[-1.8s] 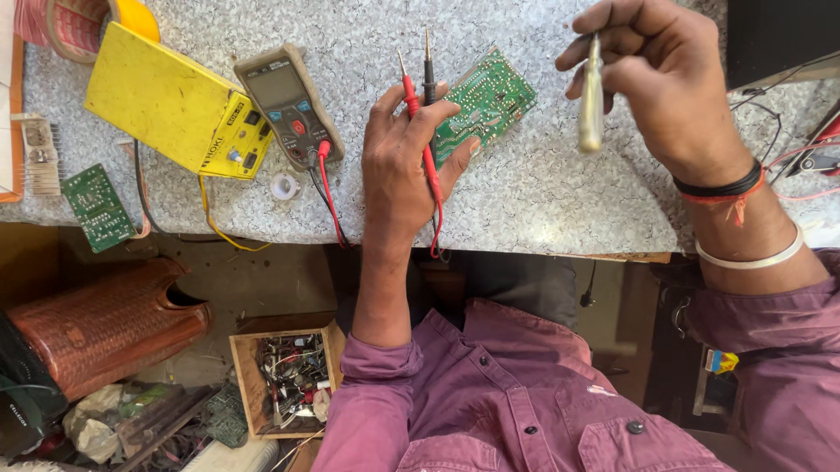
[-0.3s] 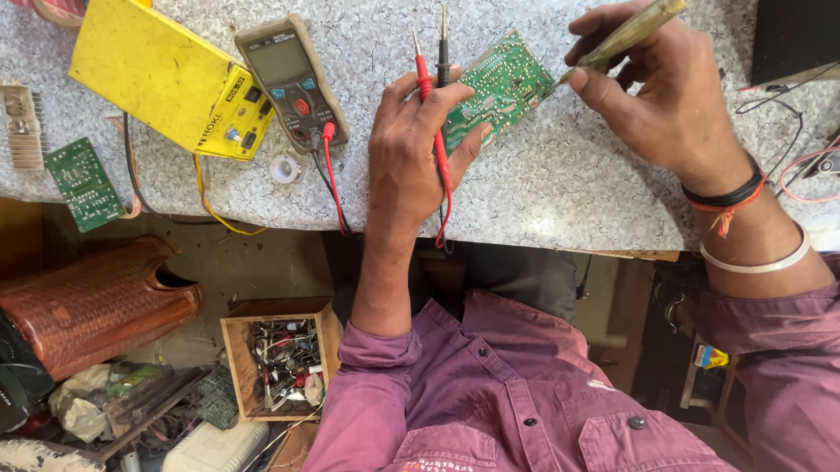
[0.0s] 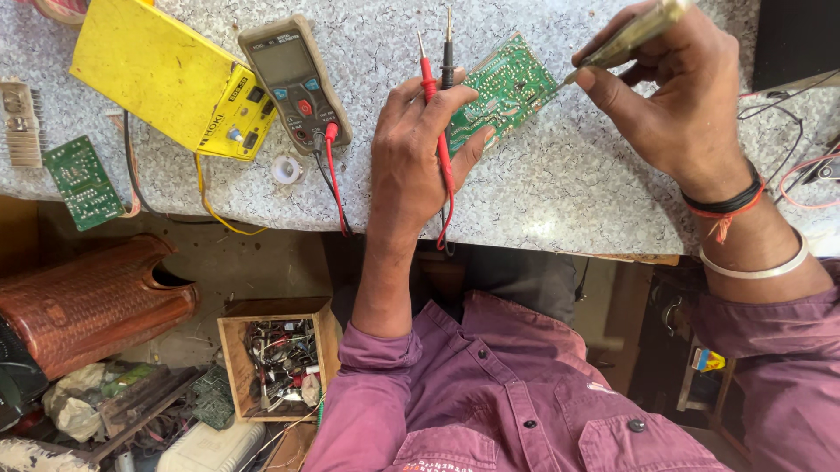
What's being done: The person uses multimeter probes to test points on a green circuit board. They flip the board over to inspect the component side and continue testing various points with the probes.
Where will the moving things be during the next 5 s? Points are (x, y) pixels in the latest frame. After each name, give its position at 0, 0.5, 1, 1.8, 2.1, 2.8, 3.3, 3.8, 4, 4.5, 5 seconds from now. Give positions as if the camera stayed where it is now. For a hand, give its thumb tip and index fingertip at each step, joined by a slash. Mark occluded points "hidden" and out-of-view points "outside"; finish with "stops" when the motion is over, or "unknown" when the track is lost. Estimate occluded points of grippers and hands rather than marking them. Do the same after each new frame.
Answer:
clear yellowish tester screwdriver: (622, 43) (625, 44) (574, 105) (631, 41) (658, 25) (578, 100) (606, 69) (618, 52) (595, 83) (585, 85) (593, 75)
red multimeter probe: (430, 92) (431, 88) (431, 86) (433, 87) (431, 88) (433, 89) (435, 90) (435, 90) (434, 91) (435, 91) (464, 115)
black multimeter probe: (448, 75) (448, 71) (449, 72) (451, 74) (449, 74) (451, 75) (454, 75) (453, 75) (453, 76) (453, 74) (489, 98)
left hand: (490, 131)/(471, 93) (491, 132)/(469, 91) (492, 133)/(470, 91) (491, 136)/(472, 92) (491, 134)/(471, 91) (493, 136)/(474, 94) (495, 139)/(476, 96) (494, 138)/(474, 96) (493, 138)/(474, 95) (496, 137)/(476, 95) (524, 193)/(506, 112)
right hand: (580, 74)/(607, 37) (582, 79)/(608, 44) (556, 107)/(570, 85) (600, 50)/(598, 44) (637, 28)/(630, 38) (561, 112)/(578, 94) (606, 76)/(619, 83) (590, 61)/(627, 71) (565, 91)/(582, 75) (577, 98)/(576, 77) (553, 127)/(562, 33)

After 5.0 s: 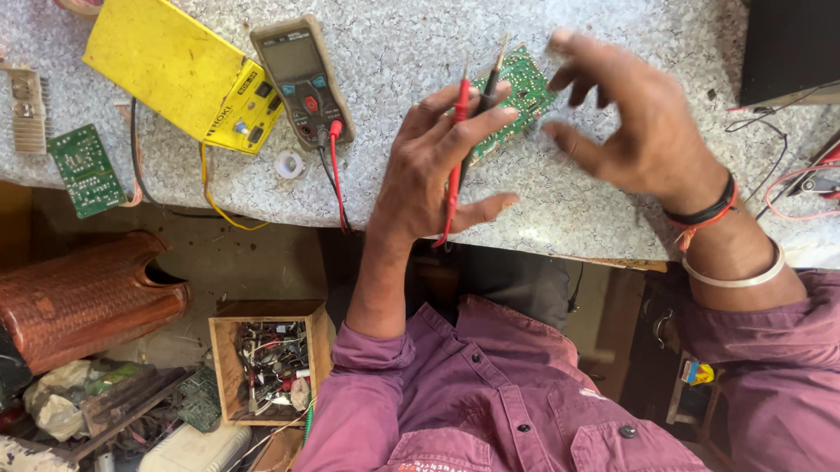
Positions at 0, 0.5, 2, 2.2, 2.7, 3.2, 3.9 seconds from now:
red multimeter probe: (461, 114) (461, 97) (479, 91) (462, 101) (445, 127) (435, 127) (436, 122)
black multimeter probe: (486, 98) (478, 79) (636, 25) (633, 35) (629, 47) (623, 42) (613, 44)
left hand: (518, 193)/(502, 112) (536, 229)/(494, 81) (477, 131)/(454, 115) (455, 133)/(440, 111) (431, 132)/(429, 120) (419, 131)/(418, 122) (423, 117)/(421, 115)
right hand: (547, 129)/(556, 38) (533, 214)/(508, 96) (698, 48)/(692, 24) (702, 49)/(690, 21) (696, 51)/(674, 40) (688, 51)/(669, 24) (684, 48)/(666, 41)

